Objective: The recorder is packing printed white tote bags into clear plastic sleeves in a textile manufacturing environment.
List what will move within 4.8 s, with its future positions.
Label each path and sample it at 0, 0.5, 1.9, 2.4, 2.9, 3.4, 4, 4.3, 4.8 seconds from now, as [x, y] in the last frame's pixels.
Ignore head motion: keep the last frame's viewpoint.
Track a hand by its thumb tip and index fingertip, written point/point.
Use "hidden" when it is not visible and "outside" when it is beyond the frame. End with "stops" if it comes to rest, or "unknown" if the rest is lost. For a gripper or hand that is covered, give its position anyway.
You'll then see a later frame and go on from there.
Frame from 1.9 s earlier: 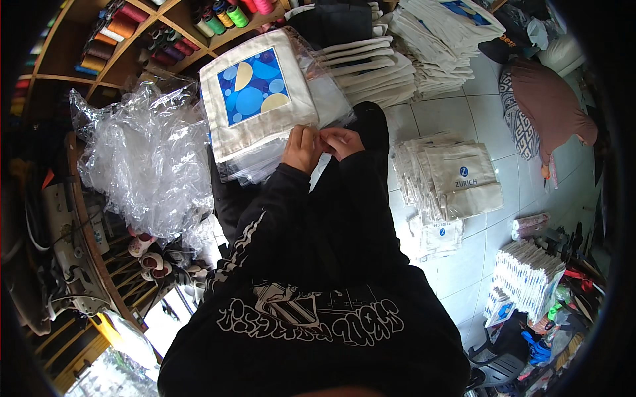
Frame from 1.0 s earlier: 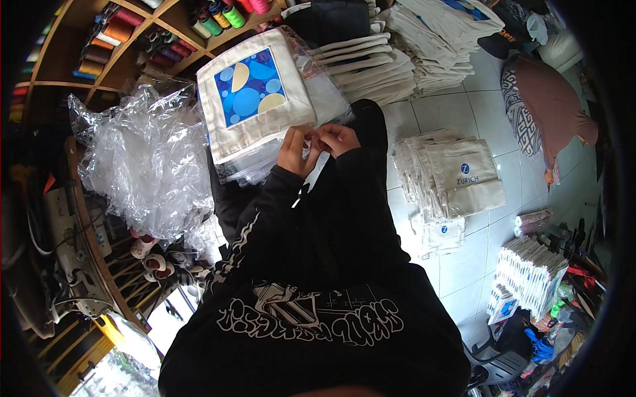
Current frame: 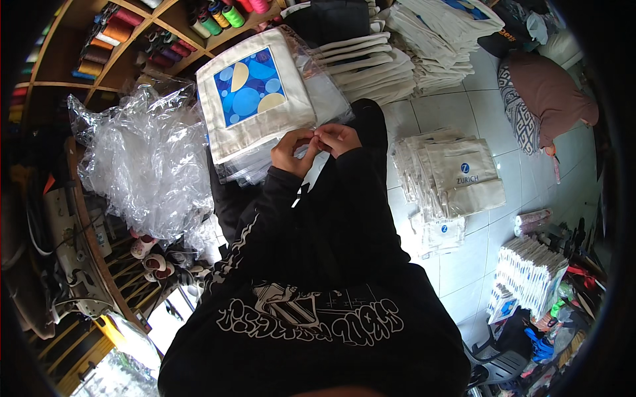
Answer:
left hand: [316, 140]/[310, 133] [313, 137]/[310, 134] [314, 139]/[308, 139] [310, 140]/[302, 141] [311, 143]/[307, 139] [313, 140]/[307, 139] [311, 141]/[303, 143] [309, 140]/[304, 141] [290, 141]/[292, 144]

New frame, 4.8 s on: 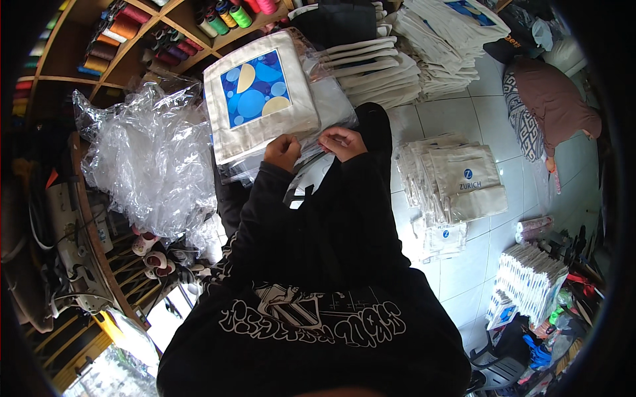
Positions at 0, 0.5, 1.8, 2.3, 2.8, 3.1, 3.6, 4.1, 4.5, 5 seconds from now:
thin adhesive backing strip: [306, 149] [232, 183] [202, 188] hidden hidden hidden hidden hidden hidden hidden
left hand: [295, 143]/[297, 146] [199, 206]/[202, 208] [210, 191]/[201, 191] [224, 180]/[218, 171] [231, 173]/[225, 169] [231, 174]/[228, 170] [228, 170]/[224, 166] stops
right hand: [321, 140]/[319, 138] [328, 135]/[328, 134] [343, 137]/[341, 123] [336, 138]/[332, 122] [335, 133]/[335, 129] [335, 134]/[334, 129] [332, 134]/[334, 129] [333, 134]/[334, 129] [337, 132]/[336, 129] [332, 134]/[332, 128]

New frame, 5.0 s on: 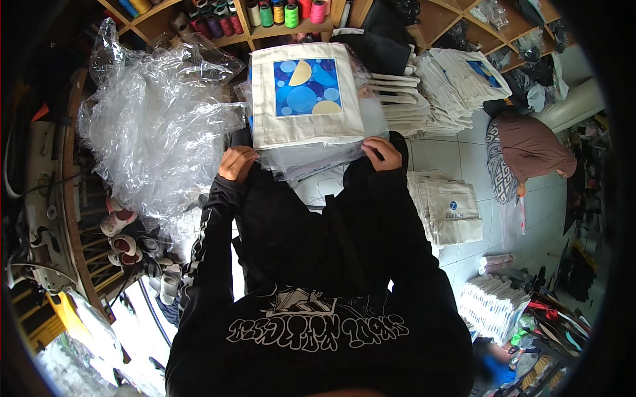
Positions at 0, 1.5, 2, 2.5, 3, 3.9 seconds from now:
white printed tote bags in clear sleeve: [306, 94] [308, 90] [305, 92] [307, 91] [303, 89] [401, 102]
left hand: [253, 157]/[254, 154] [244, 140]/[244, 144] [248, 147]/[250, 149] [256, 149]/[253, 143] [253, 134]/[251, 135] [399, 226]/[417, 191]
right hand: [366, 148]/[368, 143] [367, 131]/[365, 133] [360, 133]/[364, 141] [362, 130]/[368, 140] [353, 128]/[353, 127] [399, 108]/[367, 91]

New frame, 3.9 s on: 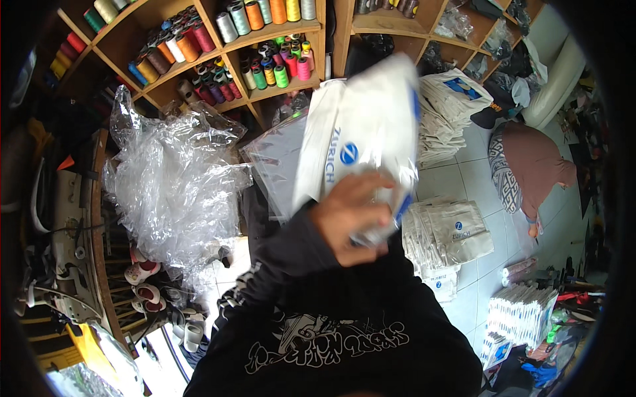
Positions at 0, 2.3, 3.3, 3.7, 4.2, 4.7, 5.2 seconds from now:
white printed tote bags in clear sleeve: [360, 144] [496, 317] [450, 283] [444, 281] stops
left hand: [375, 249]/[383, 216] [348, 190]/[358, 171] [337, 172]/[342, 173] [299, 179]/[302, 175] [303, 210]/[287, 183] [310, 214]/[291, 183] [302, 228]/[287, 184]
right hand: [369, 147]/[340, 139] [495, 326]/[502, 326] [421, 304]/[419, 307] [382, 261]/[379, 263] [358, 214]/[374, 187] [362, 204]/[379, 184] [449, 107]/[454, 116]

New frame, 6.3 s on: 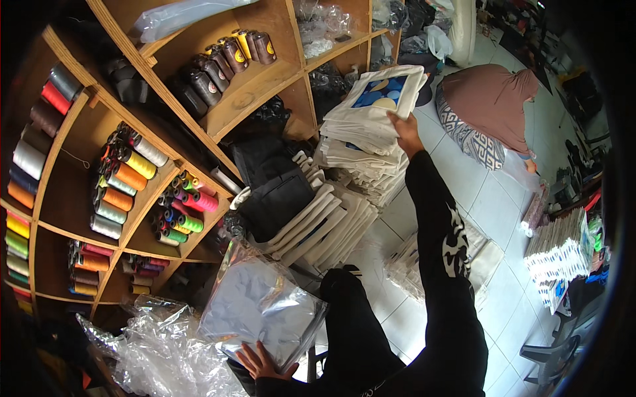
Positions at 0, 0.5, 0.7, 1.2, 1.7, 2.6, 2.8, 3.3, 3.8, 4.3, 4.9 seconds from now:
bunch of white tote bags with blue print: [376, 102] [444, 197] [432, 298] [409, 325] [394, 351] [389, 354] [385, 350] stops
clear plastic sleeve: [261, 306] [261, 306] [261, 306] [261, 306] [261, 306] [261, 306] [261, 306] [260, 308] [259, 310] [254, 318] [259, 314]
left hand: [297, 368]/[257, 344] [301, 367]/[257, 345] [302, 364]/[259, 340] [296, 361]/[260, 336] [292, 360]/[257, 335] [278, 352]/[262, 339] [276, 353]/[262, 342] [269, 350]/[261, 347] [264, 348]/[246, 342] [265, 359]/[251, 352] [270, 356]/[264, 354]
right hand: [388, 115]/[392, 111] [476, 263]/[478, 247] [453, 351]/[456, 336] [434, 365]/[435, 349] [422, 393]/[425, 365] [365, 391]/[356, 368] [355, 383]/[347, 361] [284, 359]/[279, 342] [299, 336]/[284, 332] [303, 326]/[288, 323] [302, 358]/[308, 339]

